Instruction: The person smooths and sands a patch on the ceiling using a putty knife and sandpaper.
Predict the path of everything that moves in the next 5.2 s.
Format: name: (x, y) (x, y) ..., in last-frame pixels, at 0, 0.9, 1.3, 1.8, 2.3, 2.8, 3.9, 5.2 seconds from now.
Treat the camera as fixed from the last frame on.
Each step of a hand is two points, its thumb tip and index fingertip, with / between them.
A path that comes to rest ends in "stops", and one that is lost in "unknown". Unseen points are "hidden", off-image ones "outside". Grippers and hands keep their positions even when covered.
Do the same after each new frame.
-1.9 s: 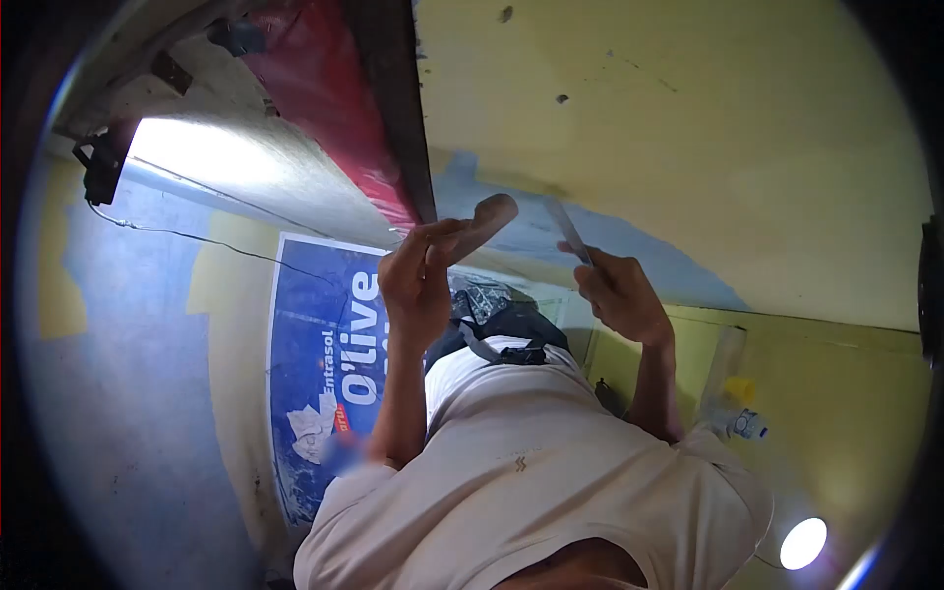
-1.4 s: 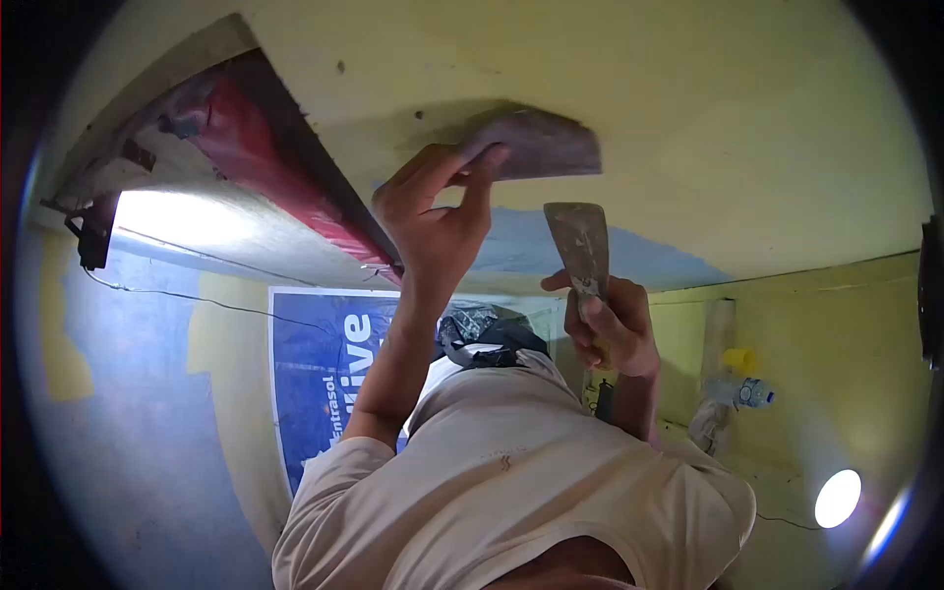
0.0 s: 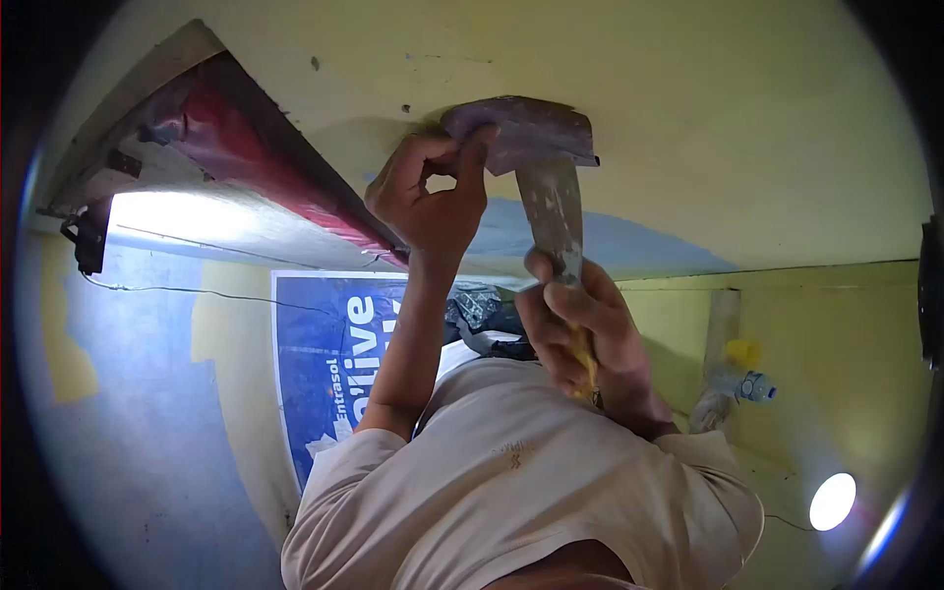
folded dark sandpaper: (519, 133) (547, 138) (555, 140) (548, 138) (551, 129) (557, 132) (555, 125) (542, 130)
yellow-handled putty knife: (566, 273) (583, 275) (599, 269) (586, 269) (567, 249) (580, 262) (556, 245) (546, 271)
left hand: (477, 135)/(457, 152) (510, 137)/(487, 155) (516, 137)/(494, 160) (510, 137)/(492, 154) (504, 141)/(486, 138) (513, 137)/(490, 151) (513, 137)/(488, 157) (500, 129)/(471, 145)
right hand: (547, 278)/(534, 280) (562, 282)/(541, 264) (575, 270)/(562, 249) (564, 289)/(551, 273) (546, 265)/(540, 251) (551, 275)/(549, 258) (524, 249)/(527, 245) (512, 274)/(519, 267)

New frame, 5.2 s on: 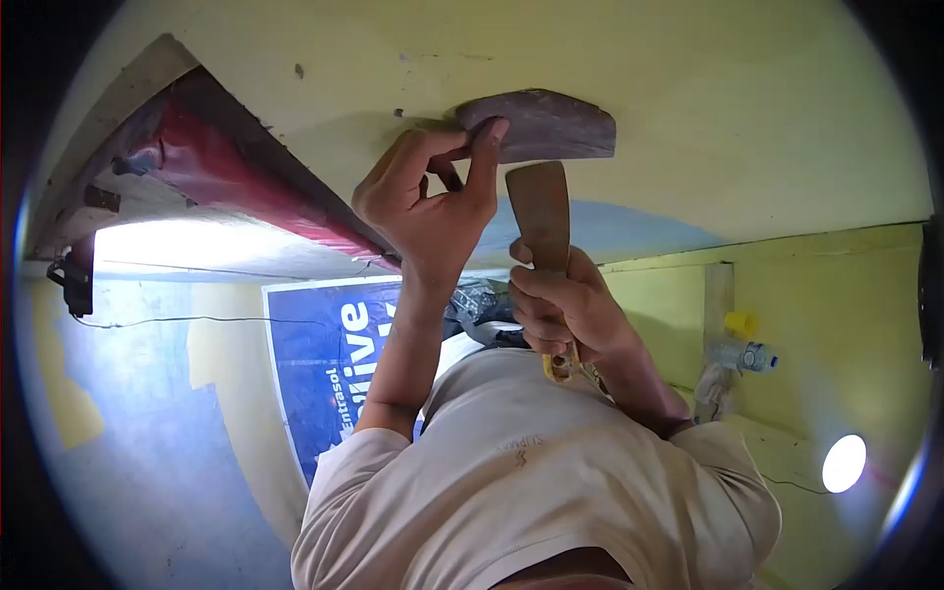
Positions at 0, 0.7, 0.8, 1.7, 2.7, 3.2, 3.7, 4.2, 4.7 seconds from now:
folded dark sandpaper: (537, 124) (529, 118) (537, 129) (543, 123) (533, 128) (547, 130) (561, 137) stops
yellow-handled putty knife: (550, 265) (563, 236) (563, 256) (551, 249) (577, 246) (589, 263) (573, 265) (586, 269) (564, 269)
left hand: (494, 126)/(466, 145) (486, 126)/(453, 141) (492, 130)/(460, 143) (489, 133)/(486, 100) (491, 131)/(485, 99) (495, 133)/(492, 103) (512, 136)/(503, 104) stops
right hand: (516, 271)/(523, 264) (531, 233)/(532, 226) (536, 248)/(537, 247) (512, 254)/(518, 244) (536, 252)/(544, 243) (553, 270)/(561, 256) (595, 236)/(557, 289) (578, 276)/(566, 241) (547, 253)/(528, 245)

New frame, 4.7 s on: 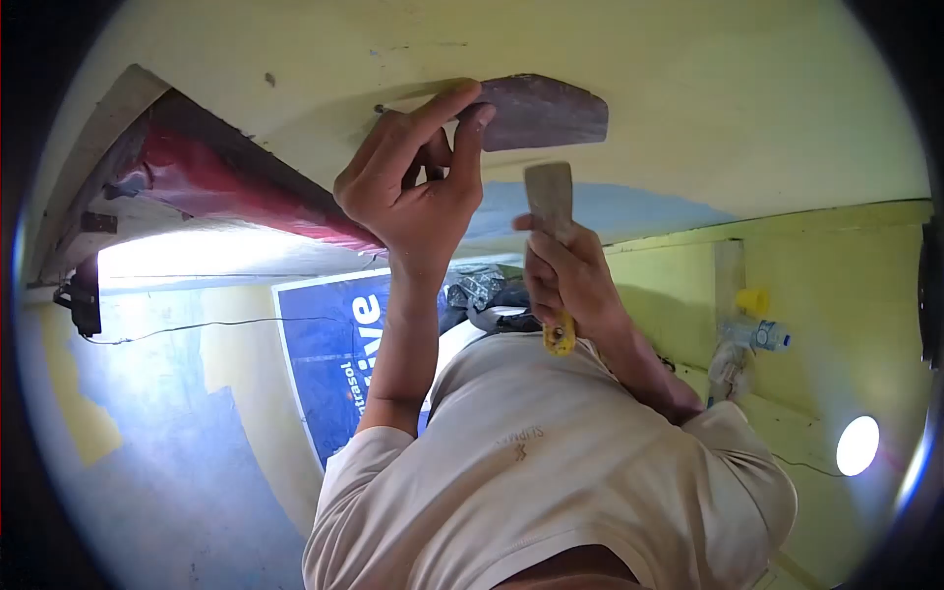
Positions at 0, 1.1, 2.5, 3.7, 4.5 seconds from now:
folded dark sandpaper: (534, 112) (529, 105) (511, 110) (527, 113) (514, 111)
yellow-handled putty knife: (555, 251) (541, 233) (523, 257) (545, 256) (532, 258)
left hand: (475, 115)/(467, 88) (478, 114)/(461, 88) (458, 111)/(435, 82) (477, 112)/(459, 85) (466, 111)/(445, 86)
right hand: (535, 235)/(516, 228) (517, 211)/(500, 205) (493, 247)/(492, 251) (518, 243)/(515, 245) (502, 250)/(504, 255)

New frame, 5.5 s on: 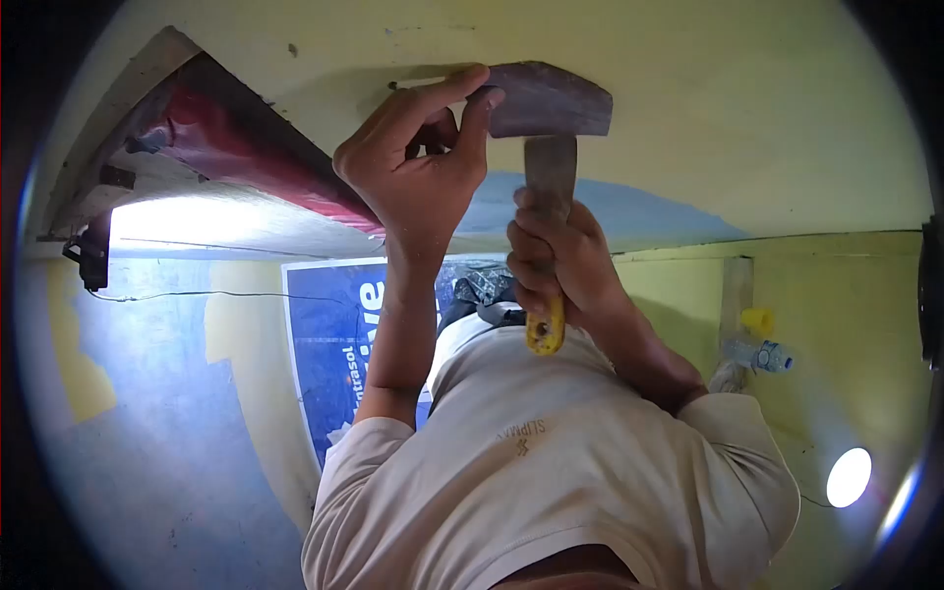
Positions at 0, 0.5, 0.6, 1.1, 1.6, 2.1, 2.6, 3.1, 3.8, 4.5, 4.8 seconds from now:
folded dark sandpaper: (538, 100) (540, 101) (539, 99) (525, 102) (424, 207) (395, 289) (380, 309) (385, 314) (395, 307) stops
yellow-handled putty knife: (547, 236) (573, 239) (586, 258) (648, 195) (580, 202) (446, 229) (425, 219) (435, 224) (443, 226) (436, 219) (431, 227)
left hand: (492, 97)/(474, 69) (486, 97)/(478, 71) (485, 98)/(479, 71) (596, 144)/(480, 79) (429, 184)/(418, 172) (405, 272)/(401, 268) (392, 295)/(387, 290) (392, 296)/(391, 296) (403, 292)/(402, 290) (405, 296)/(402, 293) (405, 302)/(403, 298)
right hand: (520, 210)/(518, 201) (546, 222)/(547, 219) (561, 245)/(564, 244) (612, 181)/(621, 177) (551, 210)/(537, 193) (426, 228)/(425, 240) (408, 212)/(423, 237) (415, 212)/(427, 238) (420, 214)/(433, 241) (417, 215)/(428, 239) (407, 219)/(418, 246)

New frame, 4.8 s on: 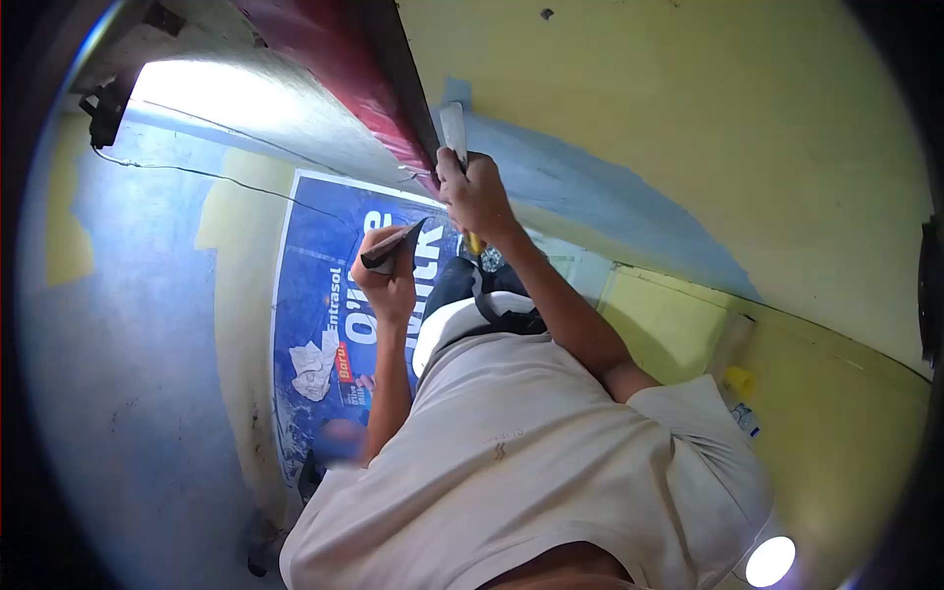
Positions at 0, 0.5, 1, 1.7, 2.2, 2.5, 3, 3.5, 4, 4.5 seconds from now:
yellow-handled putty knife: (462, 170) (453, 170) (456, 168) (446, 157) (451, 168) (460, 166) (466, 169) stops
right hand: (440, 152)/(441, 185) (432, 150)/(439, 181) (433, 149)/(444, 179) (424, 142)/(430, 180) (430, 149)/(439, 183) (438, 148)/(446, 180) (442, 147)/(452, 181) (446, 151)/(454, 180) stops

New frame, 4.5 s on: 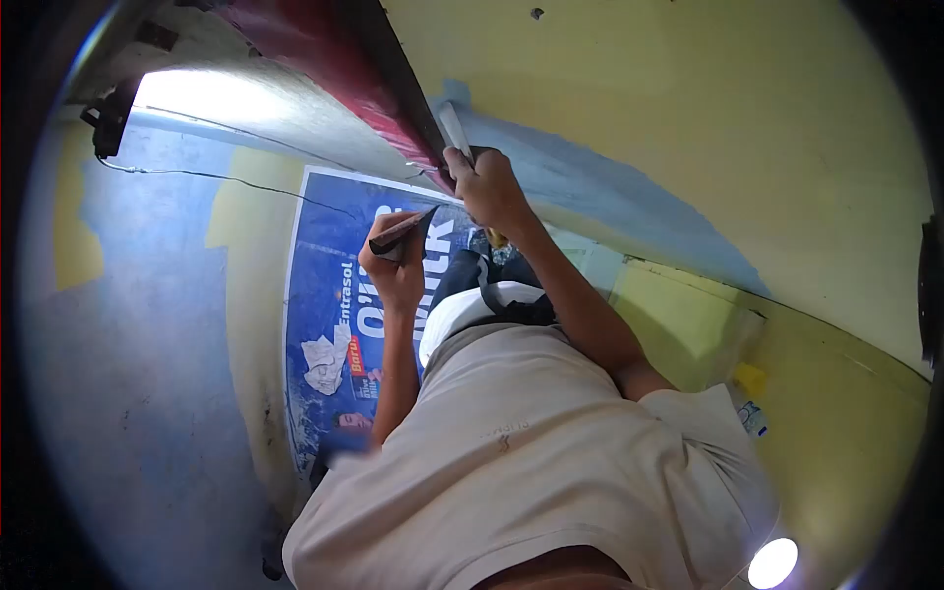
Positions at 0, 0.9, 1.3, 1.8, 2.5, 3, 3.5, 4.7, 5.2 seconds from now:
folded dark sandpaper: (403, 233) (402, 232) (407, 236) (400, 229) (415, 209) (399, 208) (394, 213) (407, 175) (398, 184)
yellow-handled putty knife: (469, 167) (454, 166) (470, 164) (480, 166) (481, 166) (470, 166) (460, 164) (489, 199) (466, 163)
left hand: (416, 221)/(417, 217) (416, 224)/(416, 219) (425, 226)/(423, 221) (416, 218)/(415, 215) (428, 201)/(428, 196) (414, 199)/(413, 194) (407, 205)/(405, 200) (415, 175)/(416, 168) (407, 182)/(406, 174)
right hand: (444, 150)/(452, 176) (432, 148)/(442, 175) (449, 144)/(459, 179) (458, 147)/(468, 177) (457, 146)/(468, 173) (451, 150)/(459, 179) (439, 145)/(453, 180) (491, 203)/(480, 159) (466, 171)/(459, 130)

